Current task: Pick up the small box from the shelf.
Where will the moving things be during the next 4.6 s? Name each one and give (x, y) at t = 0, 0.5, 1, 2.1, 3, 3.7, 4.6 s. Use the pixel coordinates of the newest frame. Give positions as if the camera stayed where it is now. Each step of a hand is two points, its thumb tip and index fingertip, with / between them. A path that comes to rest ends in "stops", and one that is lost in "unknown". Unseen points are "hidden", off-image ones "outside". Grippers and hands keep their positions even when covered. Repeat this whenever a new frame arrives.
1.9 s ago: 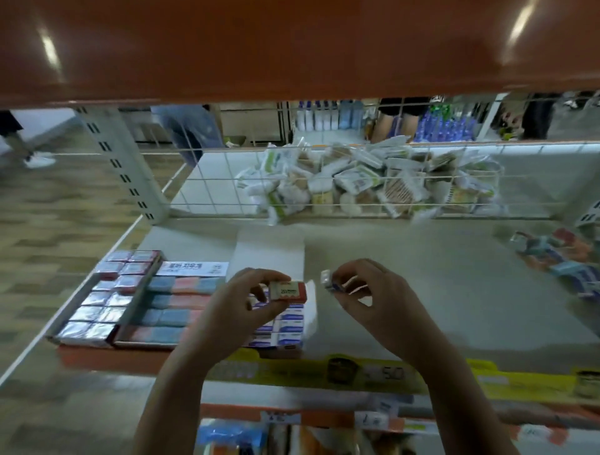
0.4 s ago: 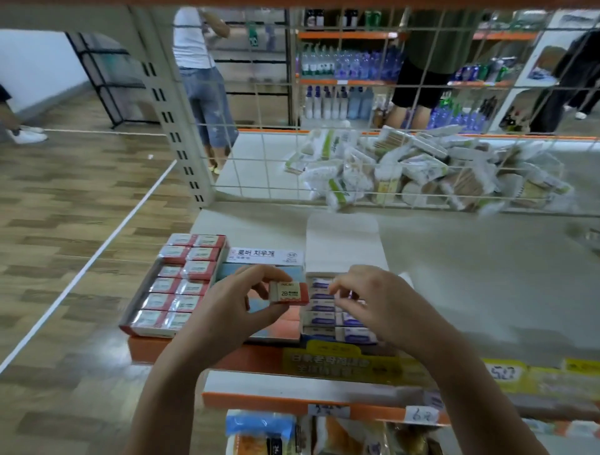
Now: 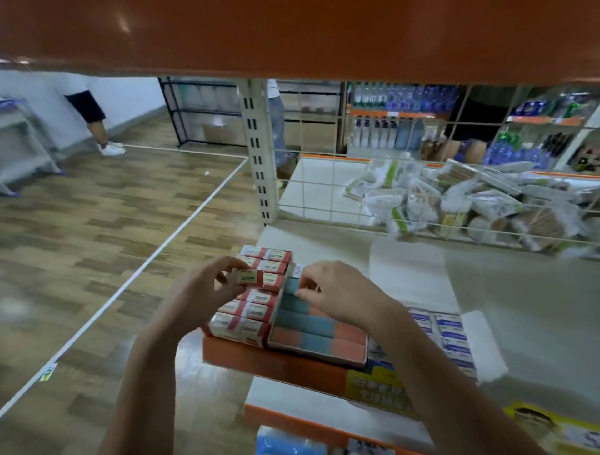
blue and white boxed eraser: hidden hidden hidden hidden hidden outside (558, 426)
left hand: (244, 290)/(251, 271) (233, 281)/(239, 263) (250, 271)/(245, 257) outside outside outside (555, 437)/(546, 406)
right hand: (293, 287)/(303, 288) (275, 292)/(285, 291) (278, 289)/(283, 284) outside outside outside outside/(596, 394)

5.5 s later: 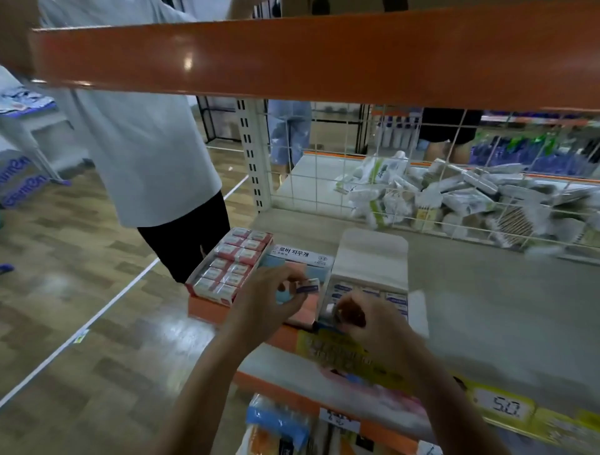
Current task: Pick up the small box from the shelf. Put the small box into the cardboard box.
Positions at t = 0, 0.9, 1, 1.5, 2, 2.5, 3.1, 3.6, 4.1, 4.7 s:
blue and white boxed eraser: (307, 286) (332, 268) (334, 270) (364, 274) hidden hidden hidden hidden hidden hidden
left hand: (304, 293)/(308, 281) (327, 271)/(333, 259) (330, 273)/(337, 261) (361, 275)/(367, 266) (399, 293)/(400, 277) (397, 286)/(401, 279) (545, 329)/(535, 312) outside outside outside
right hand: (335, 322)/(332, 308) (333, 312)/(330, 308) (332, 313)/(327, 305) (353, 299)/(351, 296) (419, 303)/(423, 307) (417, 299)/(422, 306) (598, 384)/outside outside outside outside

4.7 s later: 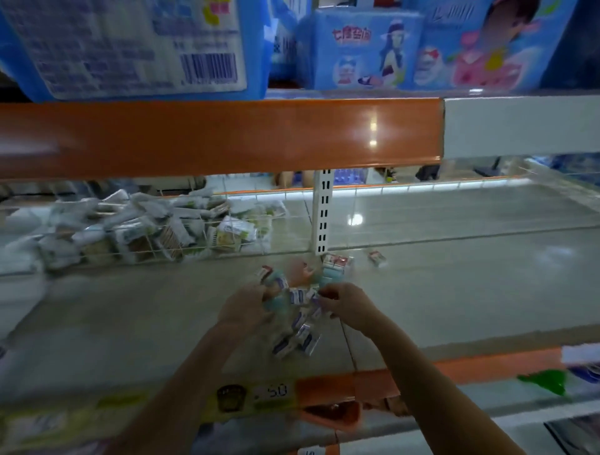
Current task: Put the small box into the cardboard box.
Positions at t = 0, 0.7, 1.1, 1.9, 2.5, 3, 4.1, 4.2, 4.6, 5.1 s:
teal eraser: (275, 303) (108, 376) outside outside outside outside outside outside outside outside
blue and white boxed eraser: (316, 296) (159, 351) outside outside outside outside hidden hidden hidden hidden
left hand: (276, 307)/(273, 291) (108, 388)/(101, 363) outside outside outside outside outside outside outside outside
right hand: (317, 299)/(316, 300) (159, 365)/(156, 350) outside outside outside outside outside outside outside outside

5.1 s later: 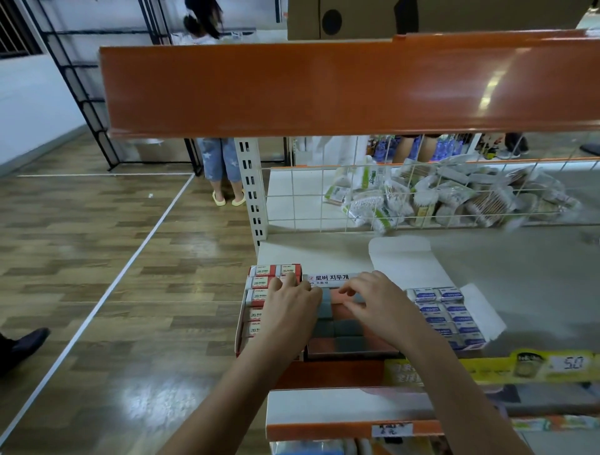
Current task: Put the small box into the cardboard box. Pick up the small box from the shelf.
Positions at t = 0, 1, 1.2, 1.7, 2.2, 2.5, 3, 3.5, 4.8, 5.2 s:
teal eraser: hidden hidden hidden hidden hidden hidden hidden outside outside (457, 353)
red and white boxed eraser: hidden hidden hidden outside outside outside outside outside outside (487, 315)
left hand: (319, 301)/(319, 289) (557, 293)/(534, 263) outside outside outside outside outside outside outside/(594, 354) (465, 367)/(448, 343)
right hand: (339, 293)/(334, 284) (578, 292)/(574, 264) outside outside outside outside outside outside outside (495, 328)/(502, 310)

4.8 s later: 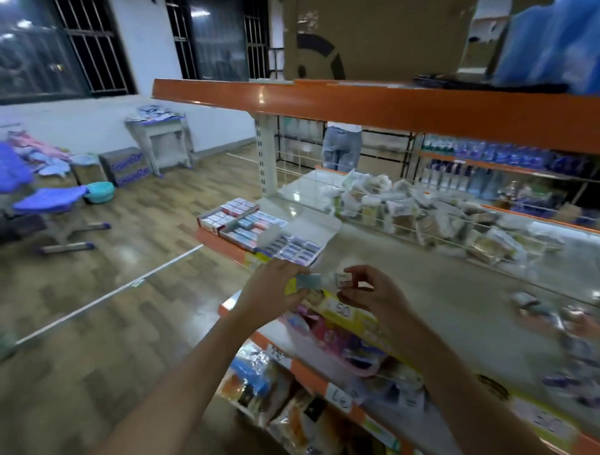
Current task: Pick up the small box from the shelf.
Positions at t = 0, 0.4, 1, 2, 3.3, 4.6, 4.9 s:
teal eraser: (308, 281) (257, 243) (230, 203) (215, 198) (253, 228) hidden hidden
red and white boxed eraser: (343, 280) (286, 236) (257, 202) (221, 210) stops
left hand: (307, 287)/(308, 267) (255, 250)/(256, 237) (229, 208)/(231, 199) (212, 202)/(217, 195) (253, 227)/(262, 221) (518, 370)/(529, 351) (559, 367)/(579, 359)
right hand: (342, 294)/(345, 276) (286, 245)/(289, 232) (250, 205)/(255, 198) (216, 209)/(226, 204) (263, 235)/(273, 232) (531, 402)/(555, 395) outside

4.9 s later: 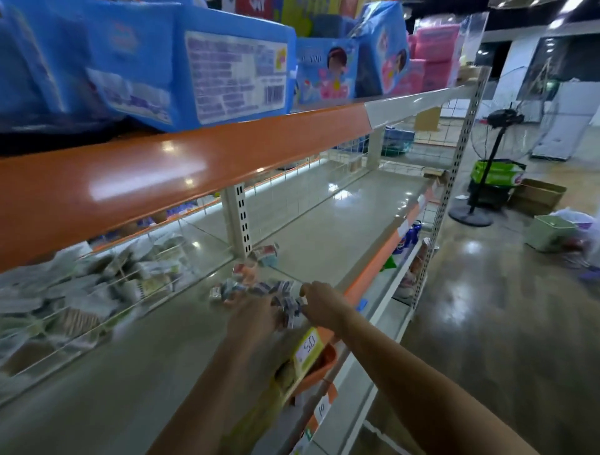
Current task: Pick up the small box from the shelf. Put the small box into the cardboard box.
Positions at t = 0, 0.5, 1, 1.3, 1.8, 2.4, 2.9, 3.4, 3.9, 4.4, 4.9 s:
blue and white boxed eraser: hidden hidden (277, 307) (280, 305) (241, 342) outside hidden hidden hidden outside outside
blue and white boxed eraser: hidden hidden (313, 283) (310, 285) (278, 331) outside outside outside outside hidden hidden
left hand: (280, 309)/(277, 294) (282, 309)/(279, 308) (275, 300)/(273, 295) (277, 300)/(282, 292) (235, 353)/(230, 350) outside unknown
right hand: (306, 300)/(305, 292) (297, 296)/(303, 288) (317, 276)/(317, 275) (309, 283)/(306, 277) (273, 332)/(266, 326) outside outside outside outside outside outside

